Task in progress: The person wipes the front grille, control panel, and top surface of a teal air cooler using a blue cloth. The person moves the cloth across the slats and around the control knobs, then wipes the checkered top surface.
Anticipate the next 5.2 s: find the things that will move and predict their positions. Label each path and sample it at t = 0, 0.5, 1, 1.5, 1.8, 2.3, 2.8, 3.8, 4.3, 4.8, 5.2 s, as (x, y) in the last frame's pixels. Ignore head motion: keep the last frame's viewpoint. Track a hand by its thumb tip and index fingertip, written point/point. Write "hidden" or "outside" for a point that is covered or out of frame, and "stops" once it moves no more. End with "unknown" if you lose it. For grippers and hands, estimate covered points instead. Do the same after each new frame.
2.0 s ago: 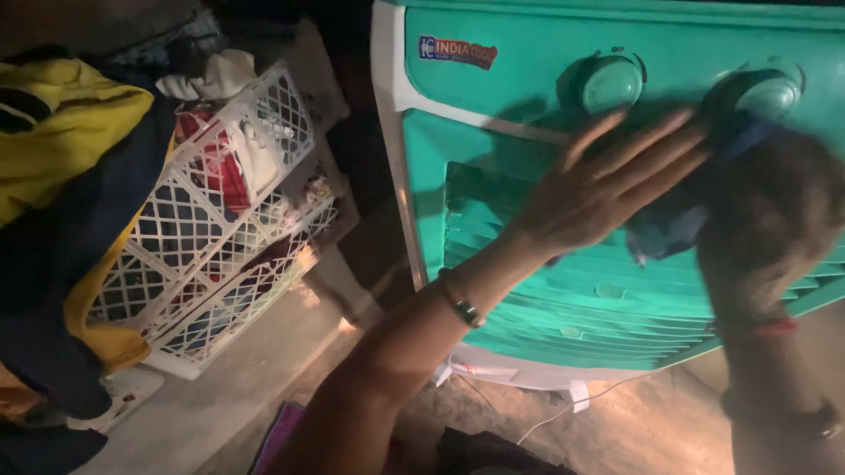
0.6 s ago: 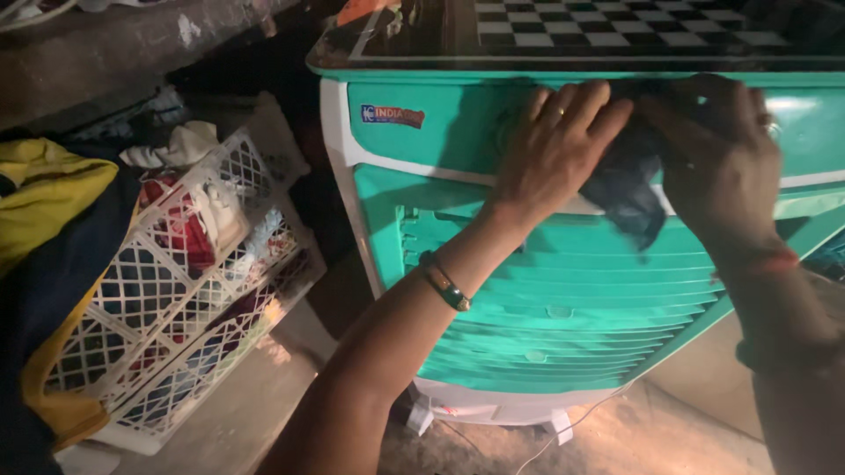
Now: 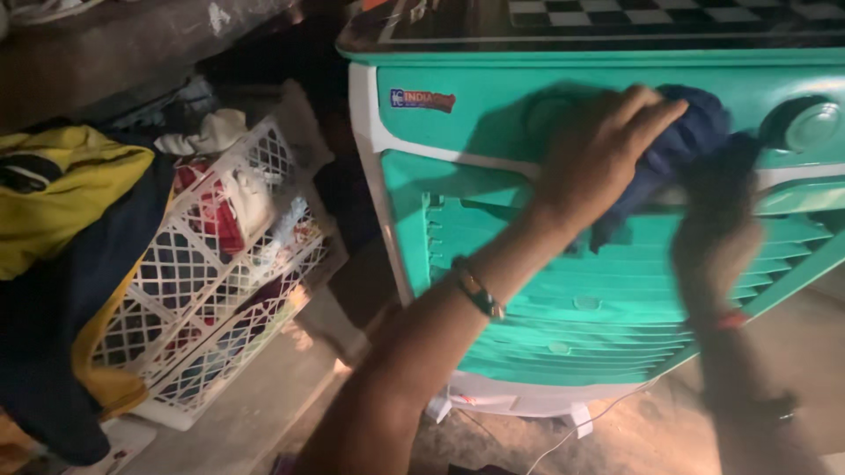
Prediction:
dark blue cloth: (676, 152) (661, 182) (631, 258) (660, 112) (668, 145) (660, 128) (665, 139) (671, 131) (664, 165) (643, 202) (678, 136)
left hand: (635, 136)/(678, 108) (636, 174)/(672, 144) (627, 285)/(650, 228) (608, 136)/(651, 97) (616, 136)/(667, 100) (608, 186)/(637, 135) (602, 207)/(625, 169) (612, 159)/(645, 113) (627, 160)/(677, 115) (594, 250)/(609, 233) (637, 153)/(663, 110)
right hand: (702, 179)/(717, 149) (659, 222)/(658, 218) (649, 270)/(652, 250) (710, 115)/(708, 88) (648, 196)/(687, 163) (692, 155)/(723, 116) (720, 148)/(725, 130) (697, 153)/(722, 113) (640, 223)/(688, 183) (661, 229)/(646, 197) (694, 173)/(718, 132)

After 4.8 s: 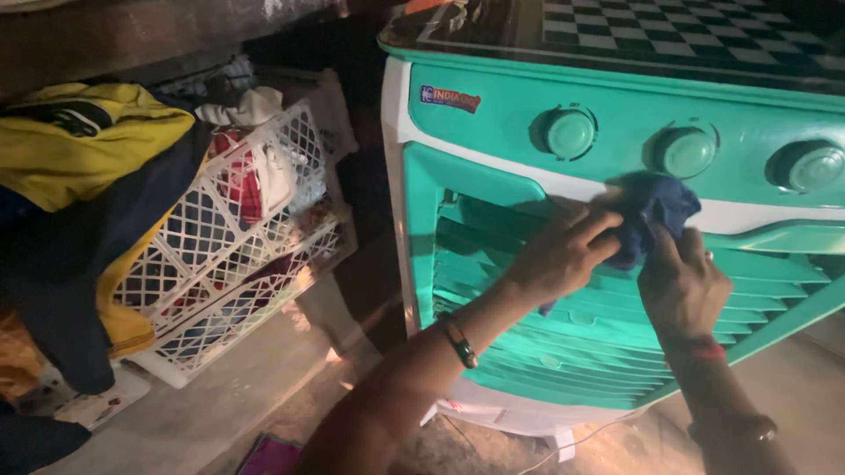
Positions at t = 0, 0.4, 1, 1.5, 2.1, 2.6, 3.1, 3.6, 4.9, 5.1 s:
dark blue cloth: (647, 215) (686, 153) (689, 186) (631, 235) (579, 159) (584, 100) (563, 137) (591, 194) (792, 183) (810, 206)
left hand: (594, 257)/(611, 241) (645, 167)/(673, 127) (643, 194)/(669, 172) (599, 253)/(615, 242) (522, 175)/(553, 124) (529, 143)/(557, 86) (526, 162)/(547, 109) (555, 230)/(573, 204) (763, 201)/(825, 157) (791, 207)/(818, 210)
right hand: (662, 244)/(651, 211) (698, 190)/(724, 152) (702, 209)/(715, 188) (634, 250)/(635, 212) (571, 214)/(577, 175) (573, 165)/(595, 111) (571, 195)/(581, 160) (598, 238)/(596, 228) (772, 212)/(809, 172) (747, 231)/(771, 216)

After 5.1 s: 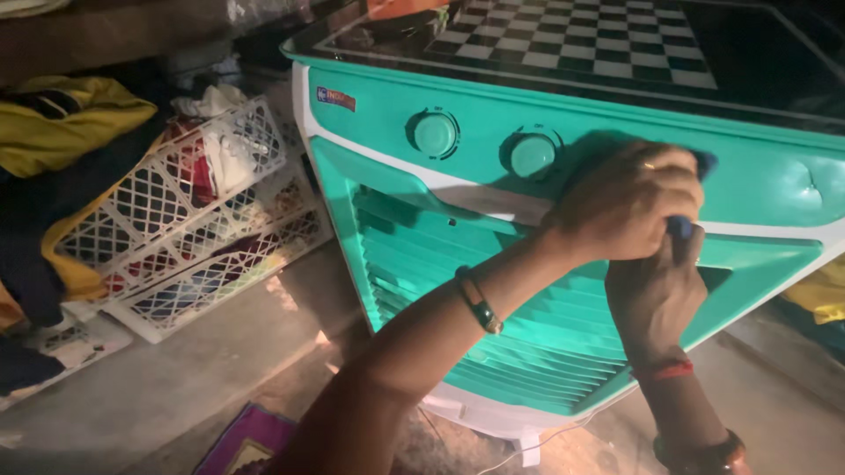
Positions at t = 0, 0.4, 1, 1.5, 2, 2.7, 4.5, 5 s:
dark blue cloth: (681, 211) (717, 172) (722, 170) (722, 222) (660, 175) (598, 139) (720, 154) (666, 173)
left hand: (664, 211)/(685, 215) (686, 178)/(727, 135) (682, 183)/(720, 148) (700, 218)/(736, 191) (640, 181)/(678, 135) (577, 137)/(615, 100) (691, 238)/(698, 146) (748, 235)/(773, 161)
right hand: (631, 233)/(650, 220) (752, 190)/(746, 167) (729, 194)/(731, 167) (744, 235)/(747, 201) (660, 185)/(692, 135) (640, 173)/(648, 150) (715, 156)/(734, 141) (723, 164)/(748, 134)

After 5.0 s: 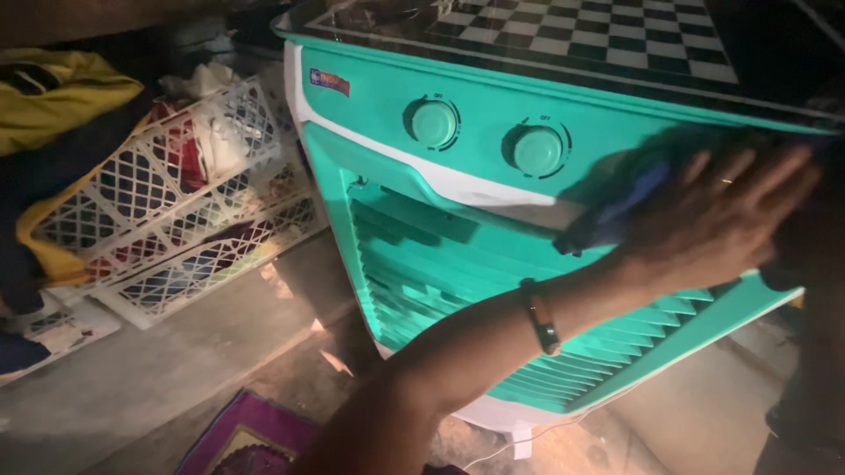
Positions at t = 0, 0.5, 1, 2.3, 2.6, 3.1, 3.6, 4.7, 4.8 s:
dark blue cloth: (687, 178) (656, 149) (544, 160) (459, 119) (356, 99) (539, 103) (337, 100) (525, 98) (530, 70)
left hand: (768, 247)/(803, 170) (628, 178)/(640, 145) (536, 142)/(527, 123) (435, 121)/(436, 101) (350, 102)/(342, 81) (494, 113)/(507, 86) (320, 40)/(321, 38) (513, 87)/(506, 69) (532, 82)/(519, 73)
right hand: (752, 172)/(783, 142) (674, 148)/(691, 108) (585, 149)/(580, 112) (488, 114)/(491, 100) (375, 93)/(382, 82) (554, 110)/(556, 95) (334, 61)/(355, 59) (537, 64)/(560, 84) (555, 69)/(574, 84)

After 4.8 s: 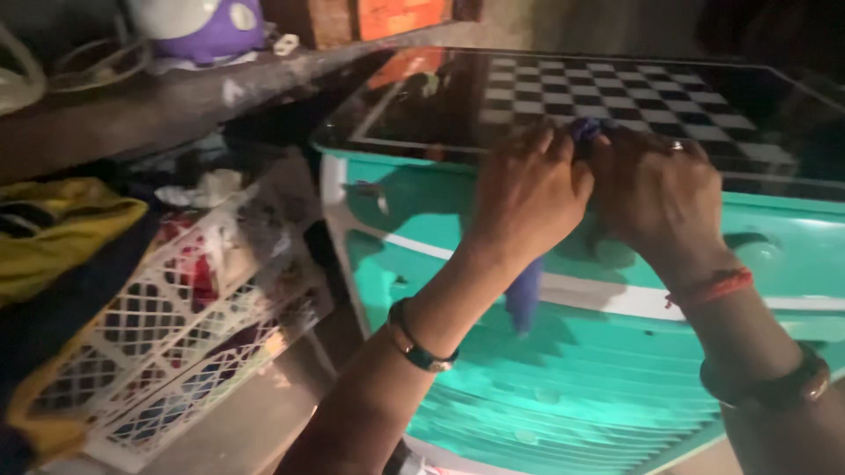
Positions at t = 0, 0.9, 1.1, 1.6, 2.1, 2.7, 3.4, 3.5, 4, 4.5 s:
dark blue cloth: (581, 152) (811, 180) (710, 167) (790, 167) (807, 185) (716, 161) (665, 184) (681, 189) (633, 208) (620, 202)
left hand: (591, 165)/(571, 155) (816, 214)/(792, 203) (741, 196)/(699, 158) (808, 192)/(788, 178) outside/(787, 196) (773, 133)/(720, 139) (739, 147)/(667, 124) (744, 133)/(671, 117) (736, 156)/(648, 159) (732, 141)/(654, 121)
right hand: (606, 151)/(621, 161) (829, 202)/(823, 186) (728, 193)/(722, 181) (823, 184)/(811, 168) outside/(833, 183) (747, 149)/(723, 142) (721, 173)/(700, 143) (729, 167)/(714, 141) (735, 161)/(711, 140) (701, 156)/(692, 125)

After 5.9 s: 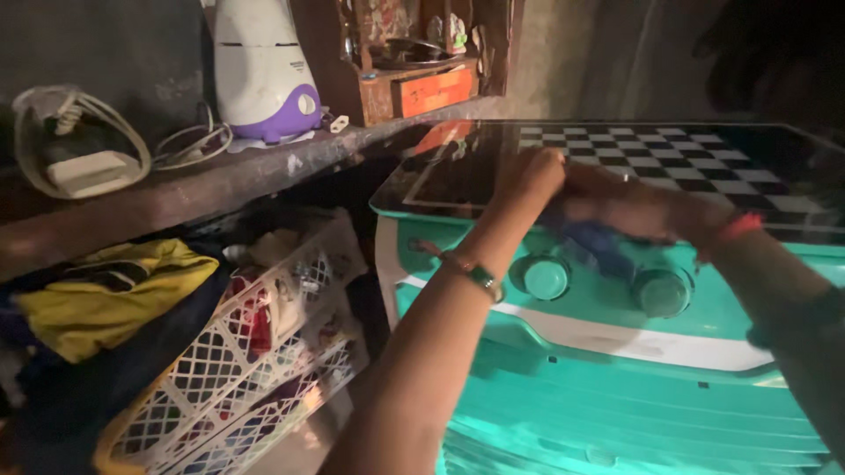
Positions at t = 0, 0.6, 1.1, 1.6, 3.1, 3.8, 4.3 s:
dark blue cloth: (584, 231) (572, 208) (548, 206) (512, 251) (537, 281) (587, 207) (588, 242)
left hand: (554, 169)/(559, 166) (558, 184)/(548, 162) (540, 193)/(534, 181) (499, 223)/(495, 222) (519, 245)/(524, 209) (569, 217)/(576, 192) (592, 230)/(604, 206)
right hand: (550, 208)/(546, 181) (575, 197)/(555, 175) (553, 195)/(541, 178) (529, 231)/(523, 211) (538, 246)/(544, 219) (597, 218)/(580, 210) (614, 237)/(596, 231)

